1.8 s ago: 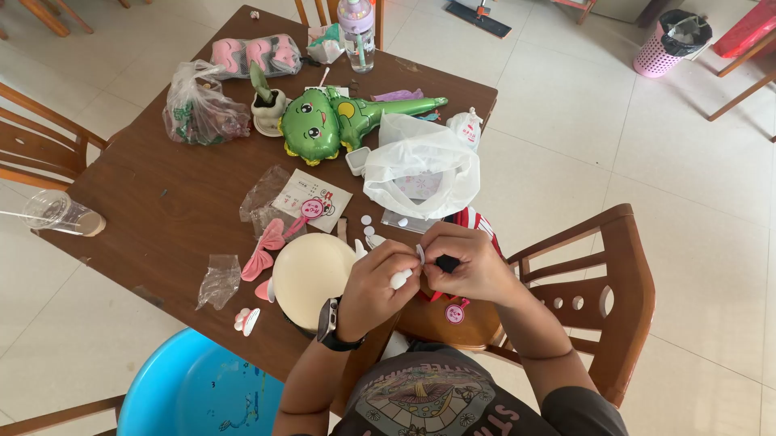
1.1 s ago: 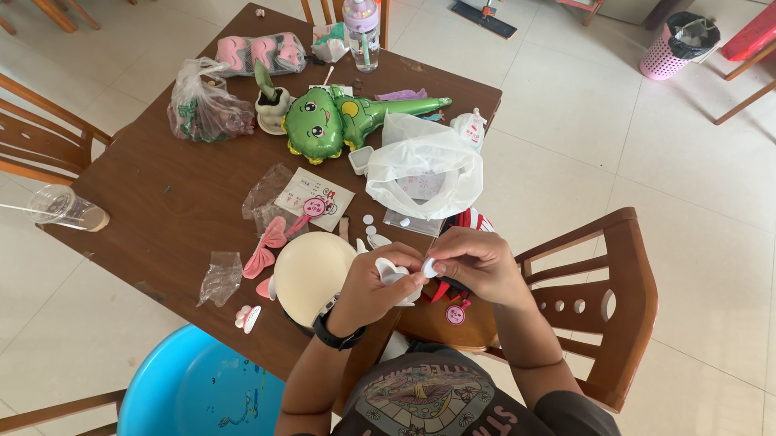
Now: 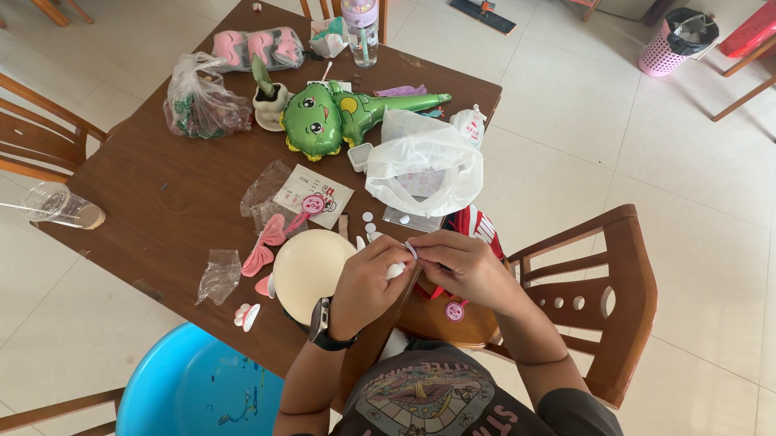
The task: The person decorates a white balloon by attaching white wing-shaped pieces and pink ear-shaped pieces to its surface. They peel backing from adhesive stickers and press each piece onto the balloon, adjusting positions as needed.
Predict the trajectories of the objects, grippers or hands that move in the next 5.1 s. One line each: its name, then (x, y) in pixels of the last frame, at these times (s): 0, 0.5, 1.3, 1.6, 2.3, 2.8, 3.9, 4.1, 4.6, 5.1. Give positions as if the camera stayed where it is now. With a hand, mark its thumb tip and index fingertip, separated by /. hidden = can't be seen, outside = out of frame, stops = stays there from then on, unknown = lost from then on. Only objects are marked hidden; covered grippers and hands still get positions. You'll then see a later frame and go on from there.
white wing-shaped piece: (395, 270) (392, 260) (401, 248) (376, 236) (399, 231) (408, 246) (256, 362) (252, 364) stops
round white adhesive sticker: (411, 249) (408, 240) (410, 227) (395, 224) (409, 216) (405, 215) (271, 349) (268, 349) stops
left hand: (410, 266)/(408, 259) (408, 254)/(405, 247) (410, 245)/(408, 238) (390, 233)/(390, 233) (403, 223)/(406, 223) (400, 228)/(402, 225) (254, 375)/(248, 338) (251, 380)/(245, 341) (245, 377)/(240, 338) (243, 380)/(240, 341)
right hand: (423, 265)/(420, 253) (418, 249)/(415, 240) (420, 239)/(417, 234) (429, 213)/(424, 214) (421, 224)/(424, 223) (415, 214)/(403, 205) (295, 356)/(276, 331) (289, 359)/(268, 335) (281, 357)/(256, 336) (281, 357)/(259, 338)

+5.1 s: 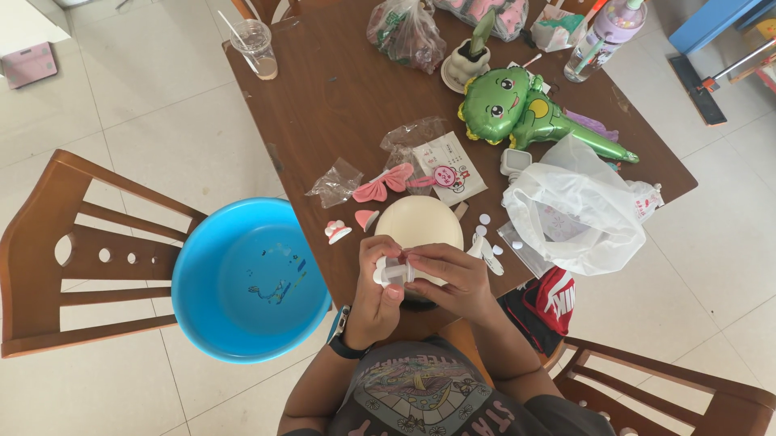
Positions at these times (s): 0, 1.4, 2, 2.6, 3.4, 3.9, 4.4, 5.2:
white wing-shaped piece: (389, 272) (393, 244) (403, 237) (421, 230) (410, 260) (417, 265) (422, 260) (421, 258)
round white adhesive sticker: (409, 271) (401, 253) hidden hidden (429, 263) hidden hidden hidden
left hand: (395, 286)/(395, 249) (372, 223)/(404, 218) (400, 234)/(411, 217) (423, 258)/(408, 226) (435, 288)/(418, 224) (439, 289)/(417, 233) (429, 274)/(422, 233) (426, 271)/(430, 239)
right hand: (409, 284)/(412, 259) (412, 270)/(413, 237) (413, 269)/(417, 250) (430, 250)/(428, 244) (441, 254)/(435, 249) (434, 278)/(436, 264) (439, 275)/(439, 268) (435, 281)/(432, 278)

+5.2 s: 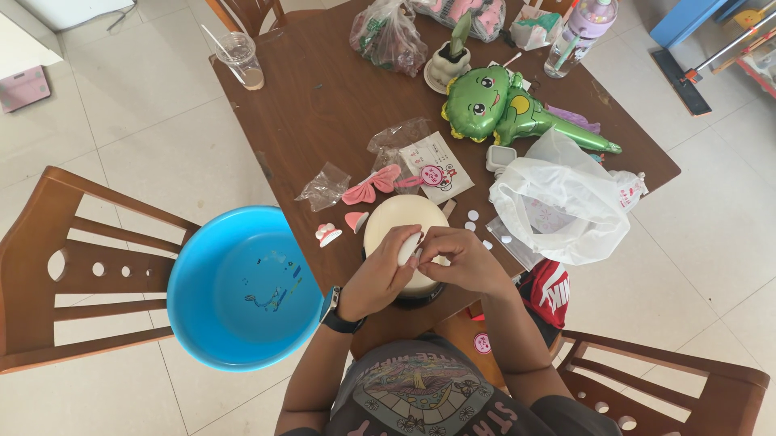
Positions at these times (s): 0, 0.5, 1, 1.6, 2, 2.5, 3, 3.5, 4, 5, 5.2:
white wing-shaped piece: (409, 247) (408, 248) (409, 247) (432, 241) (487, 240) (480, 221) (485, 214) (447, 225) (366, 281) (345, 275) (346, 265)
left hand: (414, 259)/(416, 229) (413, 262)/(416, 231) (414, 261)/(415, 229) (437, 255)/(438, 220) (490, 240)/(499, 223) (465, 201)/(475, 204) (464, 203)/(493, 214) (425, 230)/(439, 226) (362, 297)/(335, 261) (359, 287)/(342, 261) (357, 277)/(341, 253)
right hand: (424, 270)/(420, 266) (423, 274)/(423, 269) (423, 269)/(422, 265) (445, 263)/(443, 257) (499, 252)/(501, 253) (509, 234)/(507, 239) (502, 233)/(500, 227) (459, 229)/(460, 217) (371, 281)/(372, 265) (374, 286)/(385, 264) (372, 271)/(383, 250)

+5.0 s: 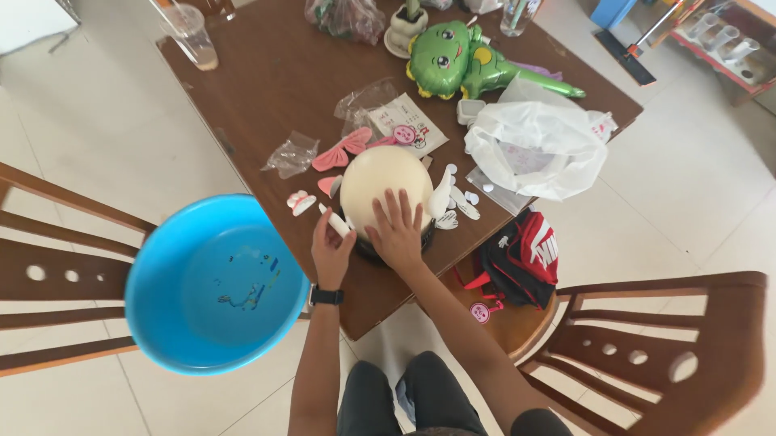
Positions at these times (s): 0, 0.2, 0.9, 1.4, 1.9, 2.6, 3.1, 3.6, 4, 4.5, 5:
white wing-shaped piece: (336, 222) (335, 213) (337, 203) (337, 203) (336, 204) (334, 205) (325, 204) (332, 204) stops
left hand: (352, 232)/(331, 208) (349, 224)/(328, 200) (350, 215)/(329, 190) (350, 215)/(331, 191) (349, 213)/(329, 191) (349, 218)/(328, 191) (342, 216)/(312, 193) (318, 214)/(315, 198) (331, 220)/(339, 211) (325, 226)/(328, 215) (329, 225)/(330, 214)
right hand: (369, 228)/(376, 200) (364, 214)/(372, 188) (363, 202)/(373, 175) (358, 207)/(371, 177) (358, 211)/(369, 182) (361, 213)/(369, 184) (359, 217)/(358, 203) (349, 213)/(347, 203) (352, 212)/(350, 202) (445, 212)/(449, 207) (432, 211)/(429, 209)

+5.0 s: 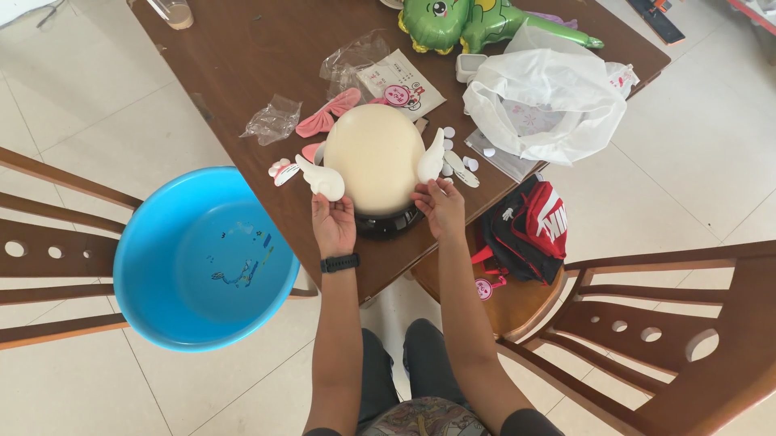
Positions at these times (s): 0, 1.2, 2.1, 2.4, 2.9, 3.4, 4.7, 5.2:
right hand: (432, 181)/(429, 179) (436, 188)/(438, 188) (326, 164)/(327, 160) (325, 164)/(329, 161) (327, 165)/(332, 164) (328, 165)/(331, 163) (440, 170)/(436, 166) (440, 171)/(436, 167)

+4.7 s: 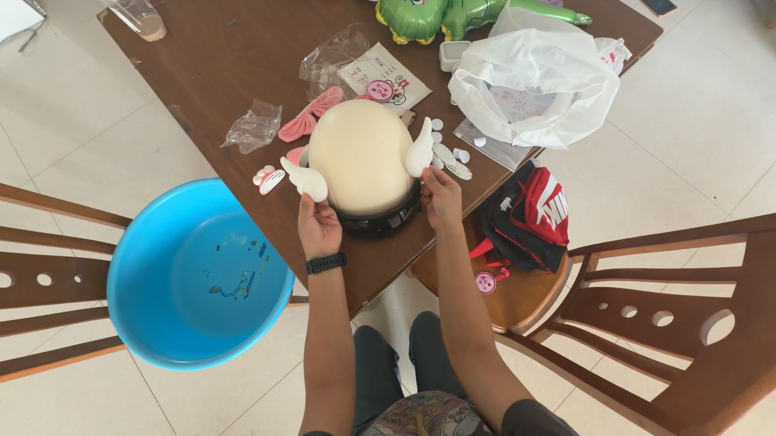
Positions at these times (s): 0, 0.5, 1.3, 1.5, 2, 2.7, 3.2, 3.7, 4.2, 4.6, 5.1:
left hand: (302, 195)/(307, 188) (304, 194)/(308, 187) (307, 197)/(310, 189) (309, 198)/(314, 188) (288, 201)/(296, 194) (306, 185)/(312, 179) (305, 184)/(310, 177) (306, 180)/(314, 177) (306, 179)/(313, 176) (325, 186)/(290, 175) (330, 171)/(292, 165)
right hand: (426, 170)/(422, 166) (427, 171)/(422, 166) (373, 197)/(379, 187) (325, 198)/(322, 178) (317, 191)/(318, 177) (441, 161)/(445, 154) (430, 155)/(424, 152) (432, 155)/(427, 152) (435, 156)/(434, 148) (351, 130)/(353, 115) (338, 125)/(344, 103)

